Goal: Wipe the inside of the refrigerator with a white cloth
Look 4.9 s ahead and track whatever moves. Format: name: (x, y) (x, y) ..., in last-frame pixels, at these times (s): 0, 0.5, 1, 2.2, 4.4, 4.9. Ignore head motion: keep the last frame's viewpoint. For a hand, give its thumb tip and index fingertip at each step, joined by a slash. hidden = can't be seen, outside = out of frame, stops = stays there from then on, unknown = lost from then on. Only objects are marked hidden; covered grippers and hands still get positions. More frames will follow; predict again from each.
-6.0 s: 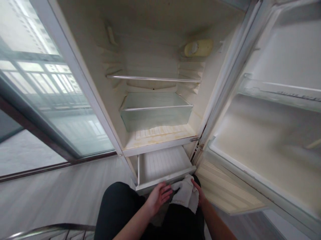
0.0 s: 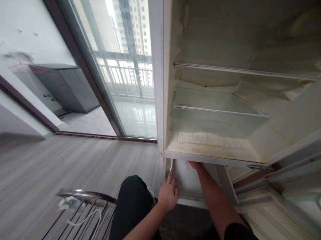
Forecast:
white cloth: hidden (207, 169) (182, 165) (199, 170) (215, 198) (205, 193)

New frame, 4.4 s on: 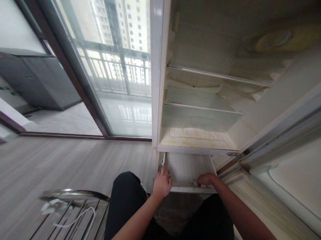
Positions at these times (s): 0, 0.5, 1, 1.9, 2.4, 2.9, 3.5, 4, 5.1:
white cloth: (202, 183) (194, 180) (185, 176) (157, 176) (215, 187) (211, 197) (179, 177) (175, 164) (206, 167)
shallow white freezer drawer: (188, 172) (188, 172) (188, 172) (188, 172) (188, 172) (190, 171) (189, 164) (187, 156) (187, 156)
left hand: (168, 177)/(169, 175) (168, 178)/(169, 171) (171, 177)/(171, 172) (153, 199)/(153, 190) (171, 191)/(171, 182) (169, 192)/(171, 182) (168, 178)/(170, 168) (156, 200)/(159, 189) (155, 197)/(157, 189)

